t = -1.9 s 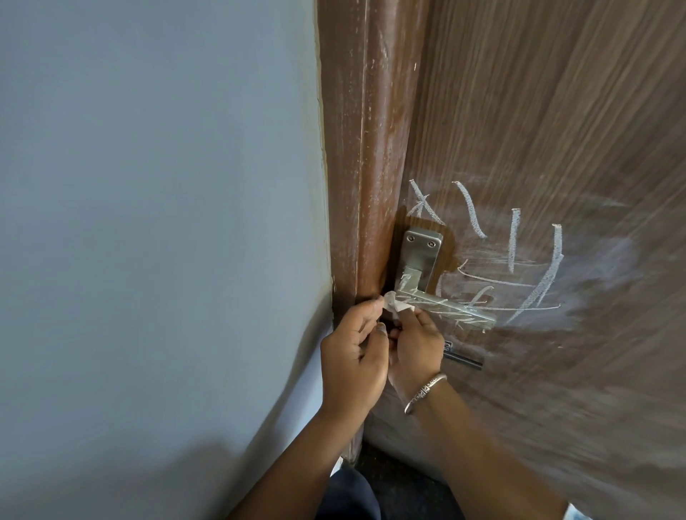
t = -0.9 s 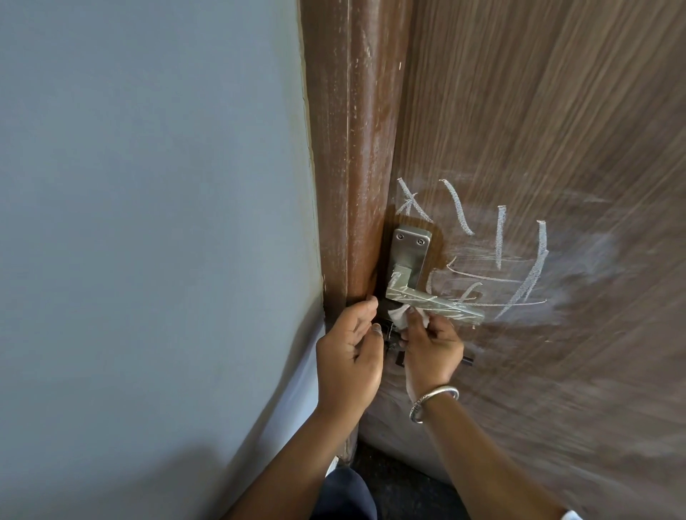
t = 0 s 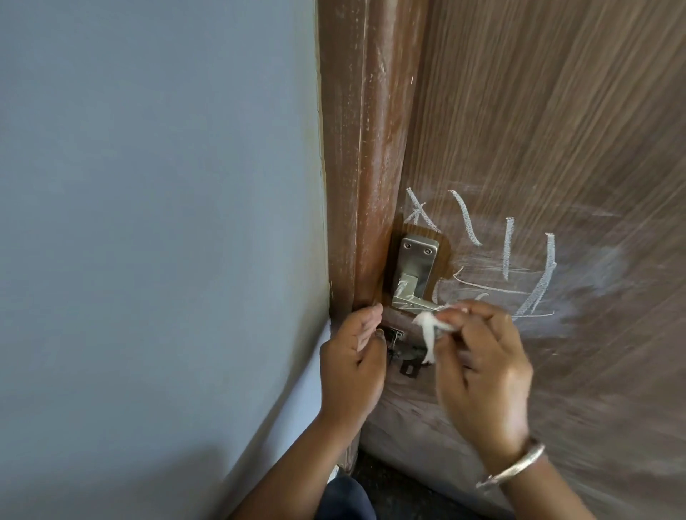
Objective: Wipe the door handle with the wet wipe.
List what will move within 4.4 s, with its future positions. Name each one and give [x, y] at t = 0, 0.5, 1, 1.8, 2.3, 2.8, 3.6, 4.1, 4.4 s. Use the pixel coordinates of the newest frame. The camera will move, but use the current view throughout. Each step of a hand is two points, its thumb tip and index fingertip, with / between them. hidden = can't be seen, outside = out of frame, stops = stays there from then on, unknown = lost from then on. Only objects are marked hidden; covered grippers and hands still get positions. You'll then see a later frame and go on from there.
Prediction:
white wet wipe: [429, 330] [425, 273] [389, 270] [389, 279] [391, 273] [390, 280] [426, 256] [398, 281] [397, 281]
left hand: [378, 335]/[385, 305] [377, 336]/[384, 304] [410, 321]/[412, 262] [418, 307]/[416, 284] [415, 291]/[417, 273] [401, 293]/[409, 272] [393, 303]/[388, 272] [391, 306]/[391, 285] [393, 305]/[392, 285]
right hand: [448, 329]/[440, 314] [423, 281]/[421, 264] [398, 276]/[392, 254] [444, 302]/[461, 250] [433, 301]/[446, 250] [406, 280]/[390, 263] [437, 260]/[431, 243] [410, 285]/[395, 282] [432, 305]/[403, 301]

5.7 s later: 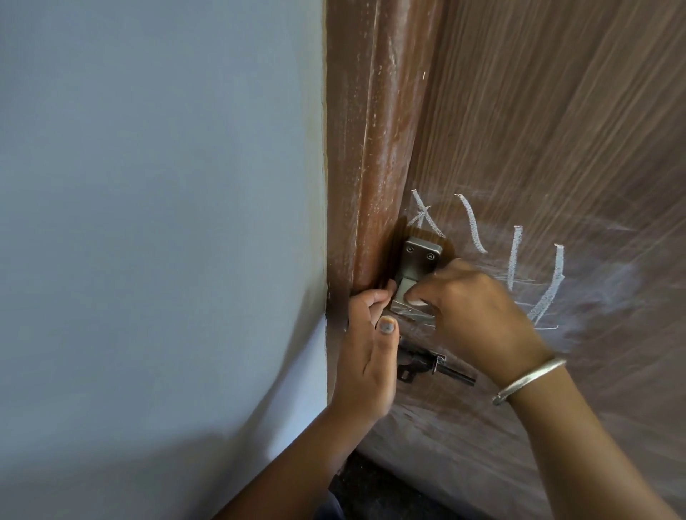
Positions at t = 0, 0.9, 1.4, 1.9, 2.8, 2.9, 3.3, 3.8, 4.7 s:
white wet wipe: hidden hidden hidden hidden hidden hidden [493, 349] [488, 366] [447, 351]
left hand: [393, 314]/[394, 291] [398, 315]/[393, 286] [401, 314]/[396, 284] [407, 312]/[405, 284] [406, 319]/[402, 298] [409, 320]/[405, 300] [409, 318]/[406, 303] [418, 318]/[404, 302] [406, 313]/[397, 303]
right hand: [440, 315]/[416, 313] [430, 322]/[419, 326] [402, 335]/[398, 340] [418, 332]/[407, 348] [476, 349]/[454, 359] [513, 381]/[494, 371] [506, 357]/[490, 353] [486, 351]/[491, 341] [446, 351]/[444, 337]

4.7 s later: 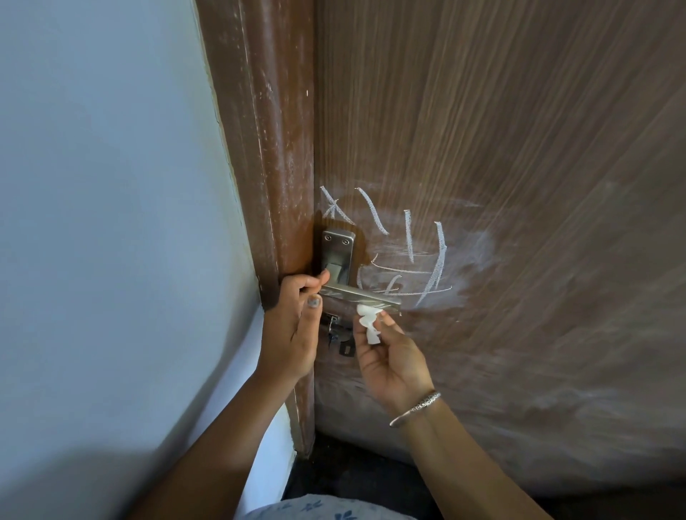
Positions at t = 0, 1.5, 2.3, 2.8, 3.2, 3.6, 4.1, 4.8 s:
white wet wipe: [370, 321] [325, 308] [327, 309] [329, 311] [336, 308] [337, 314] [331, 305] [336, 305]
right hand: [369, 321]/[367, 309] [320, 306]/[309, 290] [325, 304]/[326, 299] [332, 297]/[331, 277] [335, 291]/[335, 277] [338, 294]/[335, 283] [317, 301]/[308, 293] [316, 302]/[310, 305]

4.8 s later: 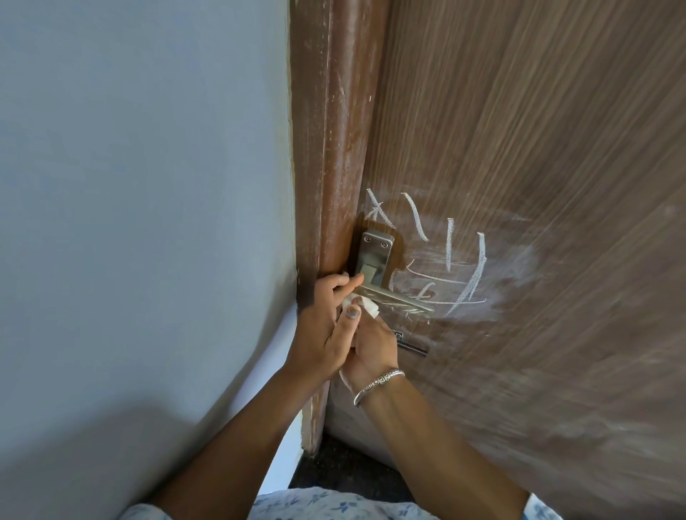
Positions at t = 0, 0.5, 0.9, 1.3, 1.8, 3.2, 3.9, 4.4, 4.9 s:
white wet wipe: [367, 307] [365, 306] [364, 312] [367, 306] [369, 317] [384, 322] [396, 316] [399, 324] [407, 332]
right hand: [348, 302]/[340, 304] [354, 300]/[339, 293] [358, 304]/[349, 297] [360, 298]/[351, 295] [364, 305]/[355, 305] [378, 311]/[376, 313] [393, 307]/[389, 312] [395, 315]/[390, 317] [405, 321]/[403, 325]

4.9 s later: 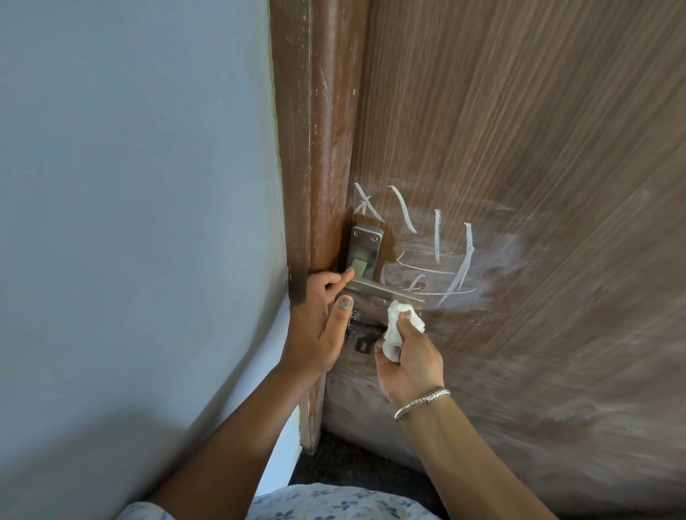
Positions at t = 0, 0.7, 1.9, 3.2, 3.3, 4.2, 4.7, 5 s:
white wet wipe: [400, 324] [414, 328] [364, 274] [379, 269] [376, 271] [372, 281] [411, 297] [399, 287]
right hand: [398, 313]/[396, 318] [412, 320]/[411, 316] [358, 287]/[370, 271] [375, 265]/[383, 254] [370, 265]/[376, 264] [369, 285]/[364, 269] [396, 295]/[399, 283] [389, 283]/[392, 281]

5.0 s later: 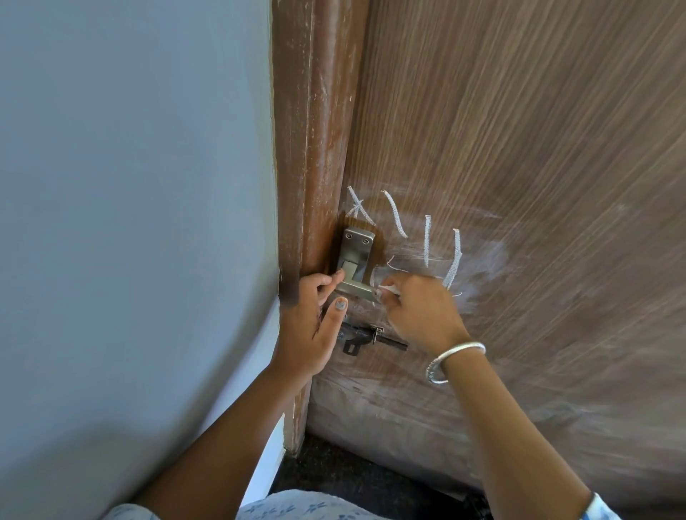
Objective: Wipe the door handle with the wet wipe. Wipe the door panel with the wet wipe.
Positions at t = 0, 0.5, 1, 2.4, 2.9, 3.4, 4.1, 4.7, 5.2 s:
white wet wipe: [388, 289] [362, 280] hidden [361, 277] [396, 292] [375, 229] [352, 177] [353, 195] [370, 189]
left hand: [345, 298]/[337, 287] [348, 297]/[339, 285] [344, 293]/[338, 287] [343, 298]/[335, 283] [346, 297]/[336, 284] [356, 309]/[349, 277] [366, 291]/[362, 268] [350, 304]/[366, 280] [366, 329]/[366, 279]
right hand: [379, 285]/[382, 283] [361, 276]/[357, 278] [397, 282]/[391, 289] [360, 276]/[357, 273] [409, 288]/[389, 283] [401, 233]/[379, 229] [354, 209]/[351, 195] [360, 219]/[355, 212] [373, 214]/[354, 207]

